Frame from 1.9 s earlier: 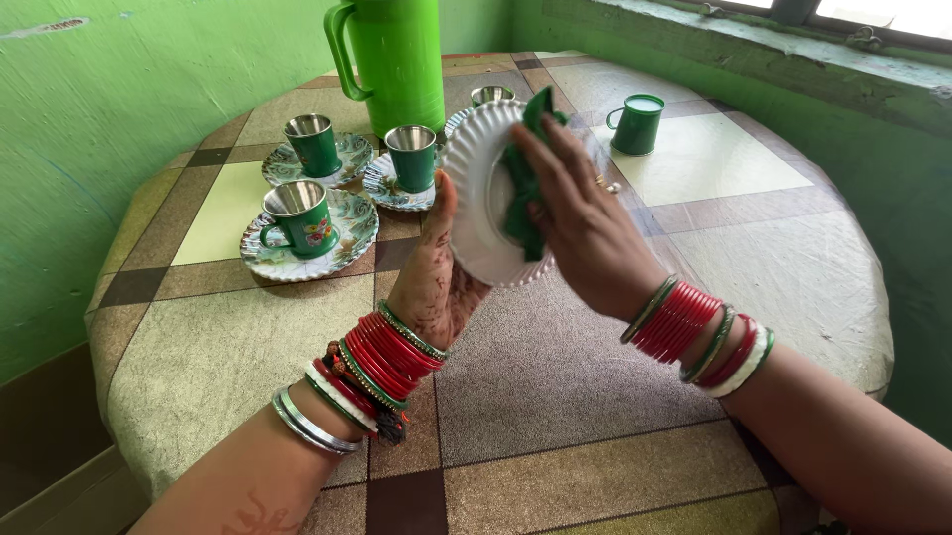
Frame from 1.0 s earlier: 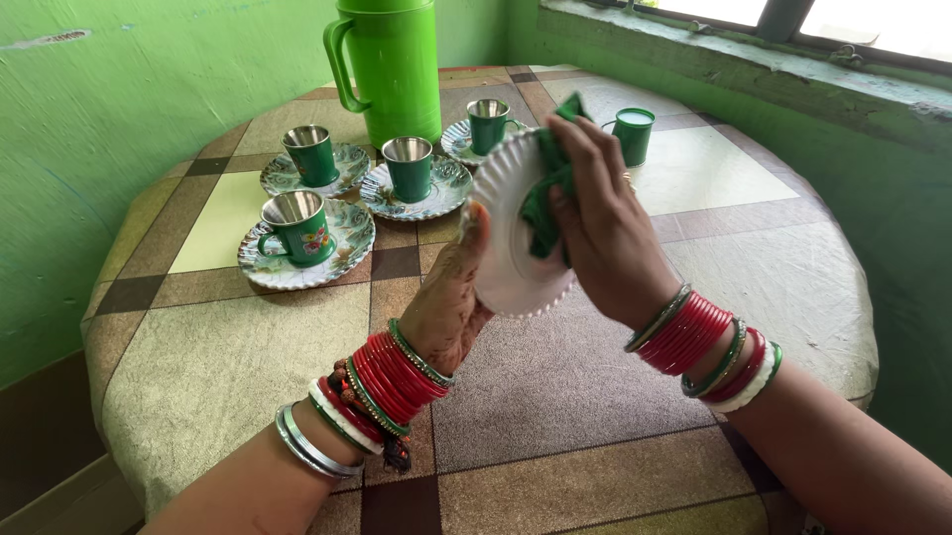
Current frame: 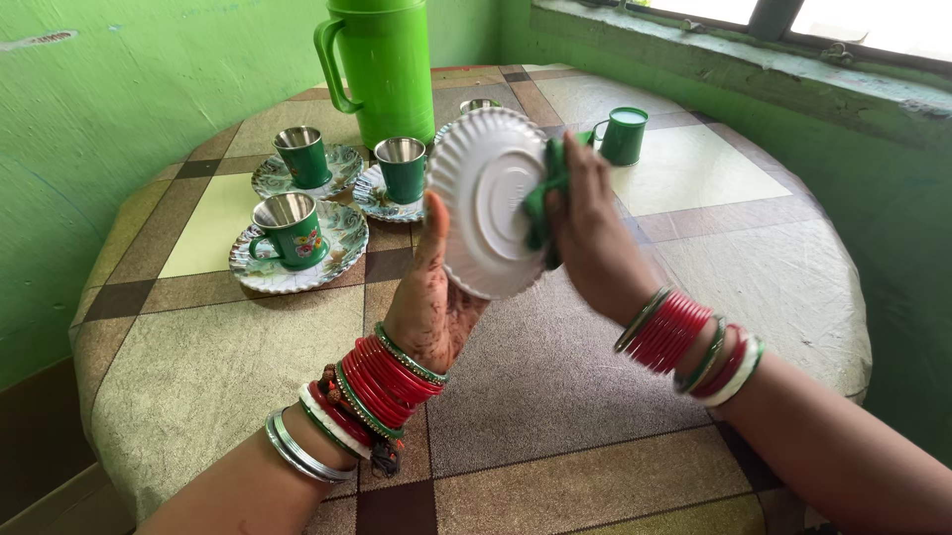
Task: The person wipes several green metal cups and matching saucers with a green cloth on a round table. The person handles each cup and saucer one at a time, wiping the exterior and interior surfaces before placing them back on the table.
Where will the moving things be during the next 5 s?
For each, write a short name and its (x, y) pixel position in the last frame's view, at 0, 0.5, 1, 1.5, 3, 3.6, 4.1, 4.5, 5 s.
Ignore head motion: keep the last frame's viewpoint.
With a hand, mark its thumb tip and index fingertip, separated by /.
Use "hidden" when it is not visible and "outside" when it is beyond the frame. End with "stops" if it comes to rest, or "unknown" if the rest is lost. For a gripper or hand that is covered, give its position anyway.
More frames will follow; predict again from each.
fluted floral saucer: (494, 202) (518, 223) (461, 186) (514, 216) (459, 271) (468, 281) (468, 286) stops
green cloth: (547, 202) (466, 223) (484, 226) (538, 160) (517, 233) (490, 277) (467, 281) (467, 325) (468, 301)
left hand: (425, 203)/(486, 189) (422, 202)/(503, 196) (383, 188)/(453, 172) (445, 199)/(496, 186) (417, 210)/(437, 220) (433, 236)/(425, 244) (433, 227)/(424, 248) (431, 237)/(424, 247) (432, 221)/(422, 248)
right hand: (551, 196)/(567, 131) (478, 258)/(446, 190) (476, 282)/(480, 195) (541, 177)/(547, 109) (504, 255)/(500, 206) (496, 292)/(479, 258) (467, 296)/(425, 270) (483, 340)/(429, 338) (476, 320)/(432, 319)

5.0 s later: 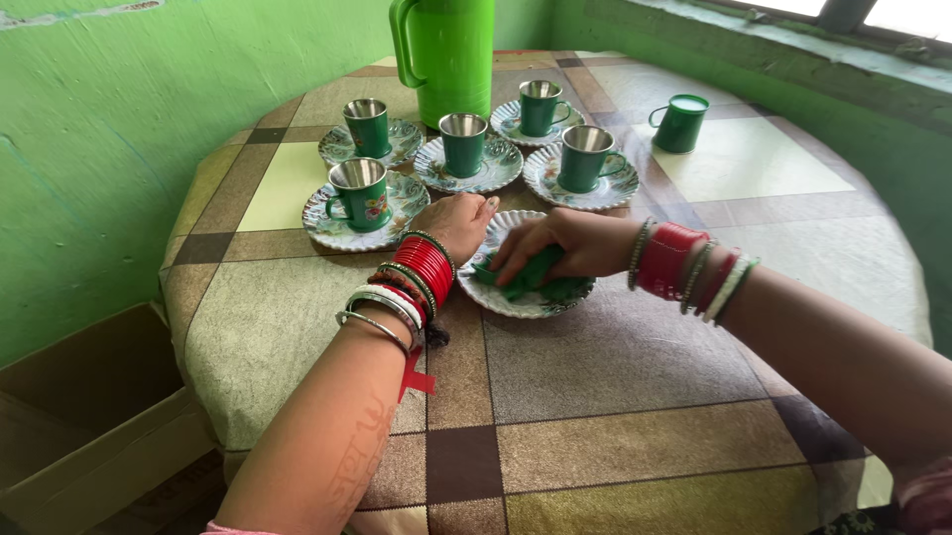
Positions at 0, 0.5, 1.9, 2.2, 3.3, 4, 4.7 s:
green cloth: (533, 270) (531, 230) (525, 245) (523, 242) (547, 262) (553, 275) (519, 234)
left hand: (495, 197)/(482, 223) (494, 199)/(480, 221) (484, 209)/(474, 214) (489, 209)/(474, 210) (473, 215)/(485, 202) (473, 217)/(481, 205) (497, 220)/(487, 205)
right hand: (538, 289)/(498, 284) (533, 238)/(502, 232) (525, 240)/(529, 220) (521, 240)/(528, 219) (549, 278)/(507, 268) (564, 288)/(513, 288) (520, 254)/(508, 213)

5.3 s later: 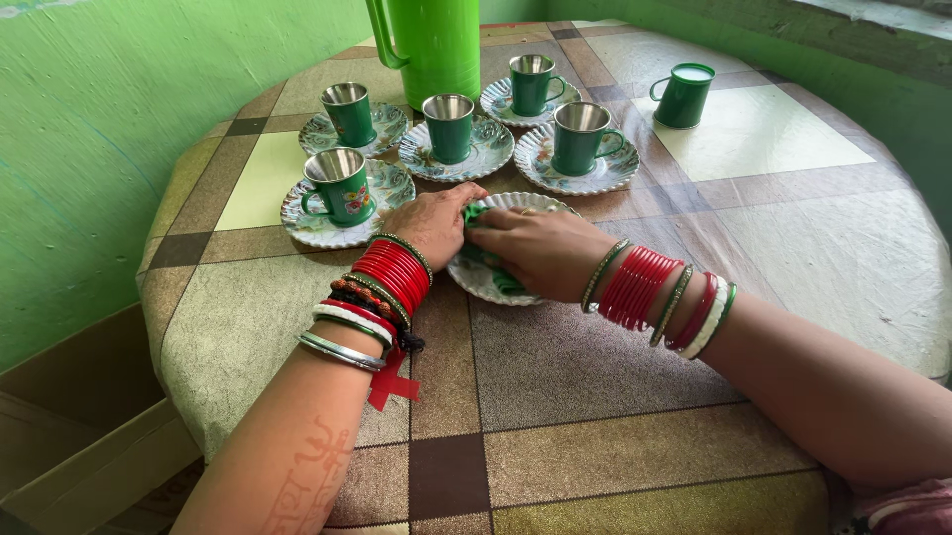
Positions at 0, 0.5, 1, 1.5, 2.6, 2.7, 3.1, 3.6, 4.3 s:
green cloth: (488, 250) (535, 242) (535, 242) (535, 242) (535, 242) (535, 242) (522, 249) (511, 239) (499, 251)
lime green lidded jug: (437, 37) (437, 37) (437, 37) (427, 8) (420, 11) (432, 28) stops
left hand: (461, 211)/(478, 195) (478, 209)/(461, 197) (469, 202)/(454, 187) (464, 207)/(446, 186) (464, 203)/(446, 180) (464, 200)/(446, 179) (449, 199)/(448, 190) (431, 204)/(440, 176) (464, 203)/(469, 198)
right hand: (503, 268)/(473, 229) (519, 212)/(516, 201) (513, 74)/(523, 43) outside outside (433, 10)/outside (489, 235)/(482, 212) (501, 265)/(497, 203) (506, 261)/(474, 236)

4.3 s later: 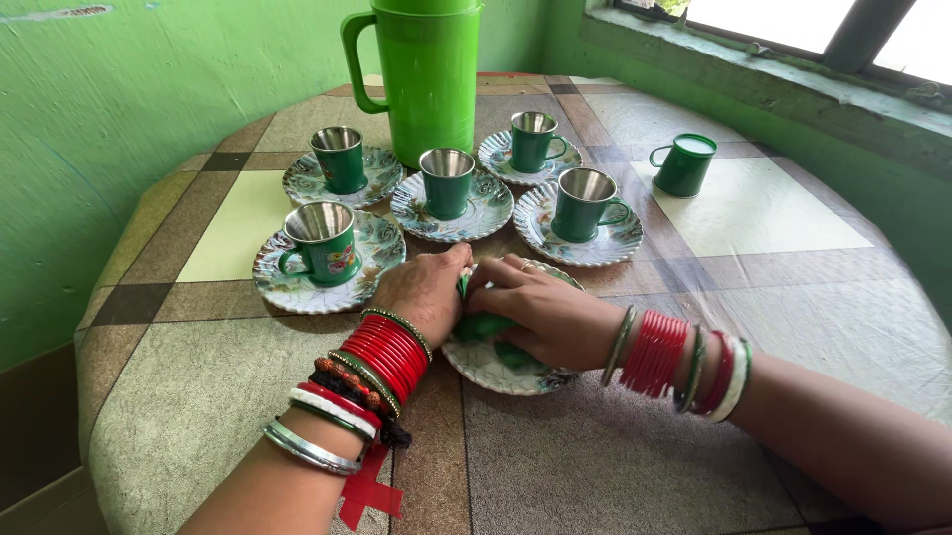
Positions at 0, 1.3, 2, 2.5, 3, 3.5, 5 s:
green cloth: (491, 324) (514, 299) (544, 295) (511, 350) (503, 336) (534, 318) (544, 346)
left hand: (456, 271)/(462, 265) (452, 273)/(473, 258) (459, 270)/(473, 260) (459, 269)/(472, 262) (480, 263)/(469, 270) (471, 274)/(475, 268) (401, 273)/(399, 275)
right hand: (500, 344)/(466, 315) (523, 311)/(504, 279) (552, 305)/(523, 296) (531, 372)/(494, 374) (511, 355)/(472, 346) (532, 305)/(549, 287) (563, 374)/(513, 372)

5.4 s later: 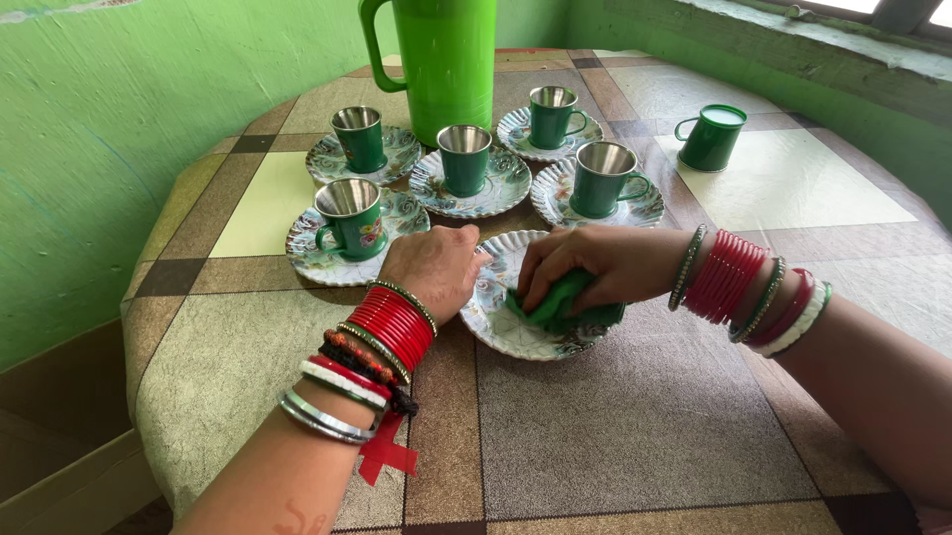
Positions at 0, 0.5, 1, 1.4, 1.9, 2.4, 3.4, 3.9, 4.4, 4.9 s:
green cloth: (562, 302) (529, 314) (517, 289) (573, 282) (518, 304) (521, 268) (572, 319) (544, 261) (556, 272) (538, 329)
left hand: (490, 259)/(465, 252) (475, 242)/(475, 235) (477, 241)/(485, 235) (476, 242)/(481, 233) (479, 241)/(484, 233) (483, 246)/(481, 236) (474, 240)/(490, 227) stops
right hand: (572, 320)/(527, 312) (543, 339)/(502, 331) (516, 305)/(487, 295) (567, 275)/(562, 267) (508, 311)/(486, 289) (528, 273)/(519, 242) (583, 339)/(543, 338) (550, 271)/(530, 254) (554, 271)/(542, 256) (535, 371)/(500, 329)

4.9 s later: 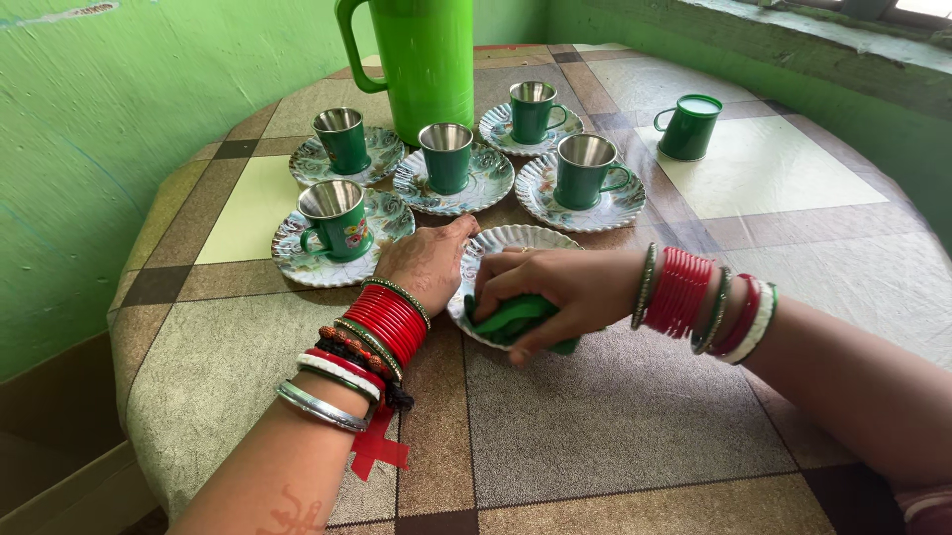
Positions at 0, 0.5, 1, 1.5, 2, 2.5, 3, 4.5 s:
fluted floral saucer: (521, 285) (520, 286) (508, 272) (525, 203) (509, 196) (468, 174) (511, 204) (506, 210)
green cloth: (522, 320) (548, 329) (592, 271) (632, 108) (517, 139) (498, 188) (506, 181) (495, 216)
left hand: (461, 238)/(472, 226) (480, 248)/(464, 239) (484, 214)/(518, 251) (516, 240)/(519, 226) (447, 173)/(489, 169) (385, 162)/(444, 146) (406, 162)/(495, 157) (402, 165)/(485, 172)
right hand: (520, 361)/(485, 321) (550, 364)/(511, 330) (584, 301)/(548, 285) (599, 122)/(614, 67) (519, 190)/(503, 128) (478, 268)/(473, 189) (500, 248)/(439, 208) (498, 273)/(434, 235)

